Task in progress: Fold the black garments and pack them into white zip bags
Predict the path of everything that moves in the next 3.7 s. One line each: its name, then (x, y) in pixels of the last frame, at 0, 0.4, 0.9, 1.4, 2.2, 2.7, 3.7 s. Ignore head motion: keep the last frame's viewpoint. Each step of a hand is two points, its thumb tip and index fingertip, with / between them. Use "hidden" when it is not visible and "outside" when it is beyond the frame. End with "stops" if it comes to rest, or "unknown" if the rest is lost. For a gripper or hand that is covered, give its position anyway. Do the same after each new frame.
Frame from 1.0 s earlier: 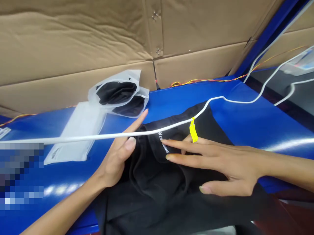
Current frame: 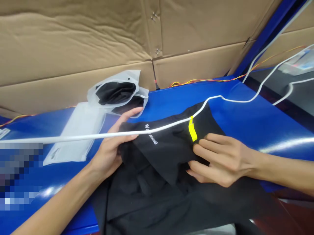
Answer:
black garment with white logo: (159, 153) (165, 153) (168, 149) (171, 147) (178, 133) (176, 137) (172, 136)
left hand: (144, 132)/(142, 109) (148, 139)/(149, 115) (143, 144)/(156, 123) (156, 169)/(173, 147) (163, 162)/(178, 148) (162, 157)/(170, 150) (160, 153)/(169, 142)
right hand: (189, 165)/(199, 166) (197, 147)/(194, 139) (197, 137)/(177, 130) (190, 133)/(190, 130) (191, 132)/(191, 117) (195, 145)/(176, 135) (190, 149)/(176, 146)

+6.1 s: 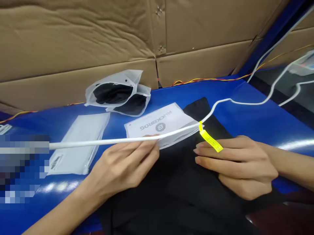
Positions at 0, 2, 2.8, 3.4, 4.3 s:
black garment with white logo: (178, 151) (174, 152) (174, 145) (175, 142) (180, 136)
white zip bag: (161, 127) (158, 124) (174, 125) (172, 122) (170, 121)
left hand: (149, 150)/(156, 151) (143, 145)/(157, 146) (154, 151)/(174, 140) (152, 151)/(179, 135) (145, 154)/(183, 139)
right hand: (203, 180)/(204, 164) (194, 166)/(190, 170) (194, 163)/(195, 174) (192, 154)/(185, 157) (190, 151)/(178, 151)

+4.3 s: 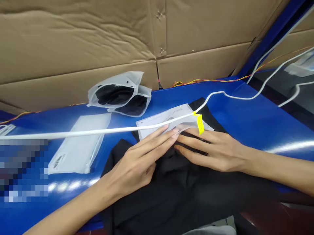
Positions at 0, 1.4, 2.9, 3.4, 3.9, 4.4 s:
black garment with white logo: (181, 136) (189, 140) (195, 123) (203, 103) (199, 100) (204, 98)
black garment with orange logo: (186, 183) (186, 183) (186, 183) (186, 183) (186, 183) (187, 172)
white zip bag: (171, 121) (169, 127) (195, 107) (205, 94) (203, 91) (205, 89)
left hand: (146, 153)/(183, 138) (149, 157)/(189, 138) (173, 168)/(174, 130) (168, 170)/(180, 145) (161, 171)/(177, 152) (166, 219)/(162, 200)
right hand: (190, 151)/(178, 150) (180, 159)/(173, 138) (219, 110)/(196, 103) (220, 98)/(205, 87) (207, 107)/(197, 91) (199, 142)/(199, 142)

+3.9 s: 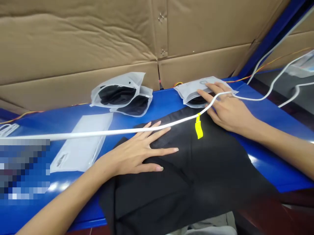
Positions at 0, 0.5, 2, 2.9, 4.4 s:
black garment with orange logo: (189, 175) (188, 172) (180, 168) (175, 155) (178, 148)
left hand: (162, 170)/(178, 152) (167, 216)/(164, 198) (143, 200)/(149, 196) (141, 136)/(146, 132) (147, 131)/(143, 132)
right hand: (207, 107)/(198, 91) (200, 141)/(200, 141) (223, 188)/(206, 186) (211, 133)/(199, 129) (201, 118)/(199, 118)

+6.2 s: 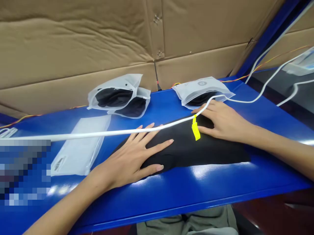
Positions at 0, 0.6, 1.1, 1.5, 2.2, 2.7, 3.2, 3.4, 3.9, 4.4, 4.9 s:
black garment with orange logo: (178, 146) (180, 150) (171, 166) (169, 164) (159, 149) (161, 144) (166, 145) (167, 145) (168, 145) (170, 144) (176, 140)
left hand: (164, 168)/(173, 142) (161, 164)/(173, 144) (160, 171)/(177, 140) (168, 164)/(167, 129) (146, 124)/(139, 111) (140, 125)/(138, 111) (145, 127)/(140, 111) (149, 128)/(140, 108) (162, 155)/(168, 127) (166, 168)/(173, 135) (171, 185)/(185, 153)
right hand: (192, 128)/(191, 117) (198, 132)/(191, 123) (201, 153)/(173, 131) (205, 177)/(170, 135) (189, 149)/(175, 130) (190, 140)/(181, 129) (196, 138)/(180, 128) (196, 135)/(177, 130) (194, 149)/(174, 135) (183, 138)/(192, 132) (189, 130)/(193, 117)

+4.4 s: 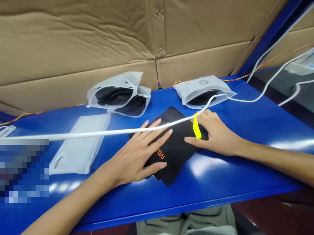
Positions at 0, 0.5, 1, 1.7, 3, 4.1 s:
black garment with orange logo: (171, 144) (176, 139) (176, 139) (173, 147) (174, 143) (174, 148)
left hand: (167, 167)/(174, 134) (171, 184)/(186, 152) (175, 177)/(179, 151) (171, 157)/(180, 150) (165, 153)/(172, 140) (127, 132)/(124, 122)
right hand: (183, 138)/(193, 131) (190, 129)/(194, 116) (191, 134)/(179, 118) (193, 170)/(174, 149) (189, 145)/(172, 139) (196, 143)/(181, 140)

